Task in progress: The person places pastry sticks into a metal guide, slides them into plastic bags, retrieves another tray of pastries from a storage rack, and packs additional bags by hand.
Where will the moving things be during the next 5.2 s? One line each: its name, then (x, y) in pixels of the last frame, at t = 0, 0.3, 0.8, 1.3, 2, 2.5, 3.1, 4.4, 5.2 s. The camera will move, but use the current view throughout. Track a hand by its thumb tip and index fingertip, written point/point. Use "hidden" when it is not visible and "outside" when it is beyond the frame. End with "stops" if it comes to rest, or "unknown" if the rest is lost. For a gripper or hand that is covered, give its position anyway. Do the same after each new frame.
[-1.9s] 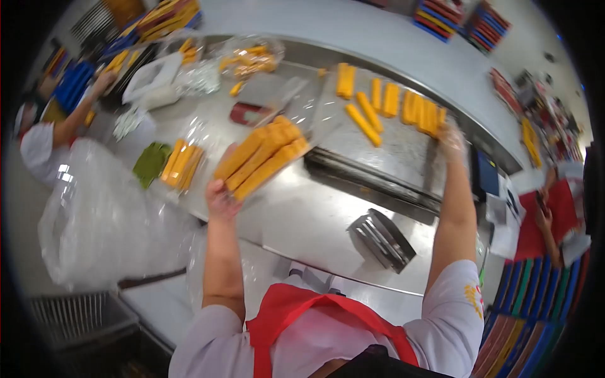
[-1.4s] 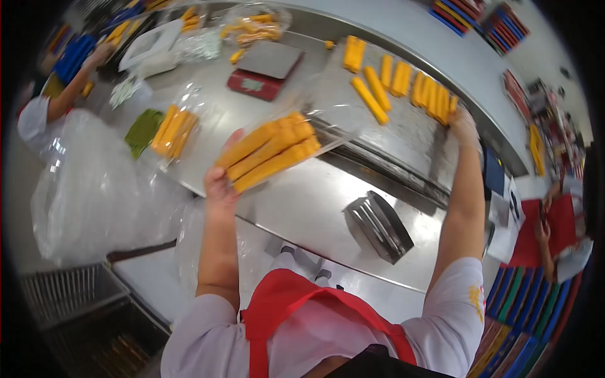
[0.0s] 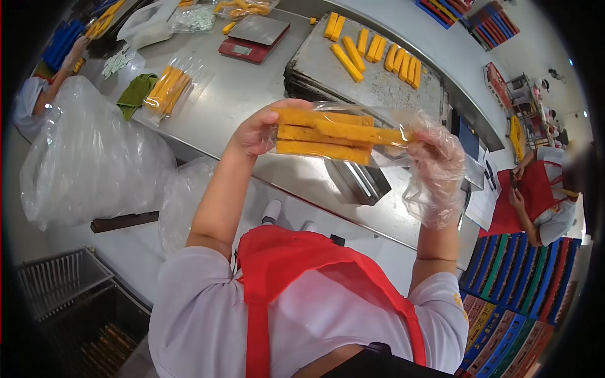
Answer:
clear bag packed with pastry sticks: (326, 135) (330, 149) (267, 160) (188, 95) stops
metal guide with handle: (364, 181) (364, 181) (364, 181) (364, 181) (354, 174) (300, 155) (299, 145) (308, 145) (309, 145)
yellow pastry stick: (364, 133) (337, 156) hidden hidden hidden hidden hidden hidden hidden
pair of yellow pastry sticks: (350, 59) (350, 59) (350, 59) (350, 59) (352, 55) (384, 89) (382, 91) (336, 66) (344, 75)
pair of yellow pastry sticks: (334, 26) (334, 26) (334, 26) (334, 26) (334, 26) (334, 26) (337, 19) (358, 64) (366, 66)
left hand: (273, 112)/(308, 104) (290, 116)/(322, 103) (229, 179)/(254, 137) (189, 116)/(175, 98) (347, 187)/(345, 177) (294, 135)/(300, 124) (294, 158)/(298, 128) (308, 162)/(312, 130) (307, 161)/(313, 128)
right hand: (406, 149)/(413, 134) (382, 169)/(390, 126) (370, 164)/(367, 107) (393, 161)/(401, 151) (358, 68)/(369, 55) (388, 104)/(393, 99) (332, 33)/(337, 34) (352, 76)/(357, 67) (373, 84)/(370, 78)

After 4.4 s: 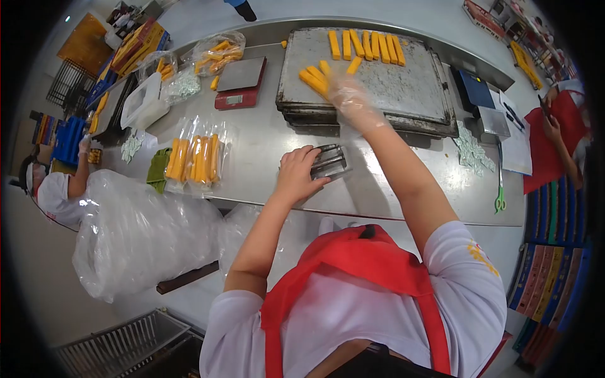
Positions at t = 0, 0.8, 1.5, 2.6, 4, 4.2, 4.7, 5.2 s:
metal guide with handle: (324, 163) (326, 162) (326, 160) (336, 158) (341, 164) stops
pair of yellow pastry sticks: (316, 82) (327, 87) (327, 87) (364, 112) (349, 166) (349, 166) (349, 166) hidden
pair of yellow pastry sticks: (340, 44) (340, 44) (340, 44) (340, 44) (334, 37) (330, 49) (331, 79) (349, 168)
left hand: (326, 180)/(318, 150) (326, 179)/(319, 148) (326, 179)/(319, 148) (330, 181)/(330, 151) (329, 180)/(334, 147) (330, 179)/(334, 145) (330, 176)/(333, 137) (329, 180)/(335, 130)
right hand: (334, 85)/(335, 73) (356, 83)/(350, 79) (358, 86)/(357, 79) (392, 117)/(384, 116) (331, 53)/(336, 51) (331, 63)/(337, 58) (337, 97)/(346, 80) (368, 184)/(369, 151)

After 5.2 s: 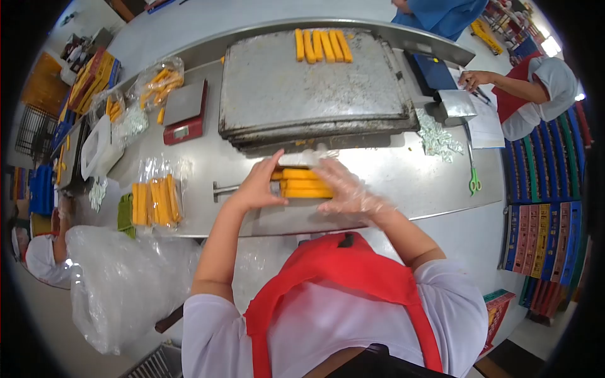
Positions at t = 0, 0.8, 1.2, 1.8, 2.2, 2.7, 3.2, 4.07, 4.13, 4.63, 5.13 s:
yellow pastry stick: (327, 46) (328, 44) (330, 69) (331, 76) stops
handful of broken pastry pieces: (340, 45) (338, 39) (343, 68) (341, 68) (342, 30) (343, 26) (330, 21) (219, 42) (197, 52) (147, 89) hidden
clear bag of pastry scraps: (160, 84) (160, 84) (160, 84) (160, 84) (160, 84) (160, 84) (160, 84) (161, 84) (159, 85) (148, 96) (152, 95)
left hand: (286, 204)/(283, 151) (288, 202)/(280, 151) (289, 204)/(281, 152) (247, 197)/(223, 163) (195, 224)/(172, 205) (145, 112)/(140, 103) (161, 111)/(156, 112) (143, 93)/(140, 85) (139, 93)/(134, 82) (131, 119)/(116, 108) unknown
right hand: (327, 202)/(323, 167) (329, 58)/(339, 52) (339, 84)/(347, 74) (345, 79)/(348, 73) (345, 34)/(348, 30) (340, 36)/(341, 36) (319, 16)/(323, 19) (199, 49)/(209, 46) (179, 62)/(188, 58) (151, 76)/(154, 67) unknown

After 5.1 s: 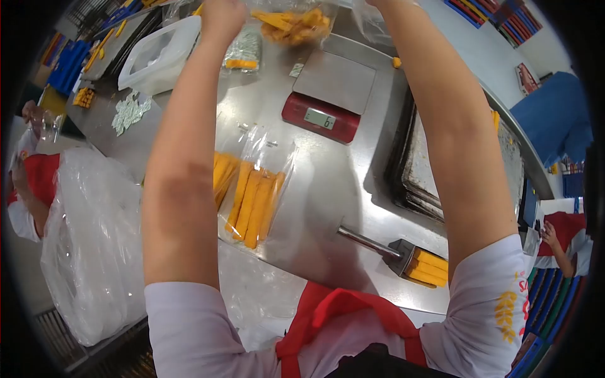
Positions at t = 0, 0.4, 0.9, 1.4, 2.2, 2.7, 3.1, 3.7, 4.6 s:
yellow pastry stick: (492, 178) (492, 178) (492, 178) (492, 178) (492, 178) (492, 178) (465, 162) (435, 285) (436, 285)
short pastry piece: (241, 64) (241, 64) (260, 101) hidden hidden hidden hidden hidden hidden
yellow pastry stick: (490, 132) (490, 132) (490, 132) (490, 132) (494, 125) (489, 183) (474, 160) (437, 268) (439, 274)
yellow pastry stick: (495, 131) (495, 131) (495, 131) (495, 131) (503, 127) (500, 184) (504, 193) (504, 193) (464, 277)

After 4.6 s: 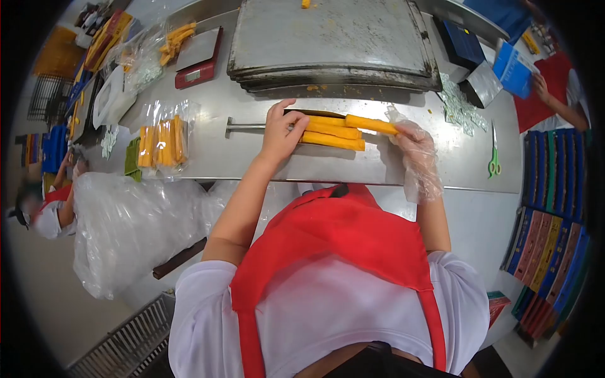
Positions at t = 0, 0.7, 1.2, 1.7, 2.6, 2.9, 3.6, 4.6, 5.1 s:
yellow pastry stick: (332, 141) (318, 138) (318, 138) (318, 138) hidden hidden hidden hidden hidden
yellow pastry stick: (331, 129) (318, 128) (318, 128) (318, 128) hidden hidden hidden hidden hidden
yellow pastry stick: (372, 124) (314, 117) (314, 117) (314, 117) hidden hidden hidden hidden hidden
yellow pastry stick: (305, 4) (305, 4) outside (312, 34) (324, 37) stops
clear plastic bag: hidden hidden hidden hidden hidden hidden (250, 234) (293, 258) (347, 283)
left hand: (306, 122)/(303, 118) (289, 117)/(286, 105) (241, 155)/(240, 150) (233, 149)/(234, 143) (294, 188)/(297, 182) (278, 232)/(277, 225) (251, 235)/(250, 232) (227, 231)/(229, 230) (333, 268)/(339, 263)
right hand: (394, 138)/(392, 129) (352, 104)/(354, 90) (299, 1)/outside (327, 35)/(325, 35) (464, 133)/(463, 130) (458, 122)/(458, 120) (466, 244)/(471, 241) (382, 242)/(388, 235) (357, 290)/(361, 283)

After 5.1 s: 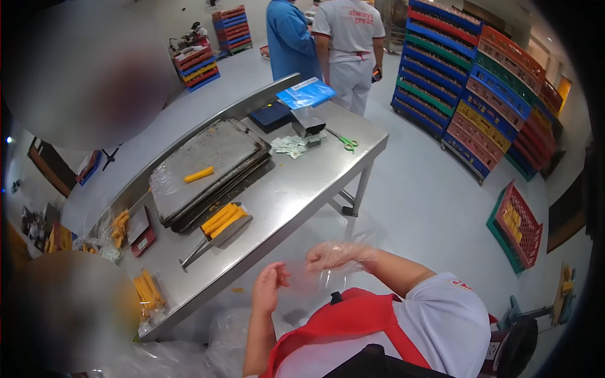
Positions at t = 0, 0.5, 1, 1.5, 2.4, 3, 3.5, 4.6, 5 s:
metal guide with handle: (224, 226) (224, 226) (224, 226) (224, 226) (224, 226) (224, 226) (225, 224) (269, 224) (237, 220)
clear plastic bag: (301, 276) (371, 265) (348, 265) (309, 264) (224, 330) (201, 327) (170, 275) (245, 224) (215, 220)
small white-green sachet: hidden hidden hidden (355, 239) (309, 245) hidden hidden hidden hidden
left hand: (278, 271)/(281, 267) (350, 266)/(358, 262) (313, 262)/(311, 258) (269, 292)/(265, 268) (219, 341)/(206, 318) (202, 341)/(184, 317) (164, 289)/(153, 264) (270, 223)/(265, 203) (262, 215)/(254, 195)
right hand: (309, 272)/(314, 270) (385, 258)/(385, 262) (388, 260)/(386, 256) (355, 241)/(359, 240) (308, 247)/(298, 237) (212, 318)/(205, 315) (199, 229)/(196, 241) (291, 210)/(295, 214) (261, 202)/(270, 210)

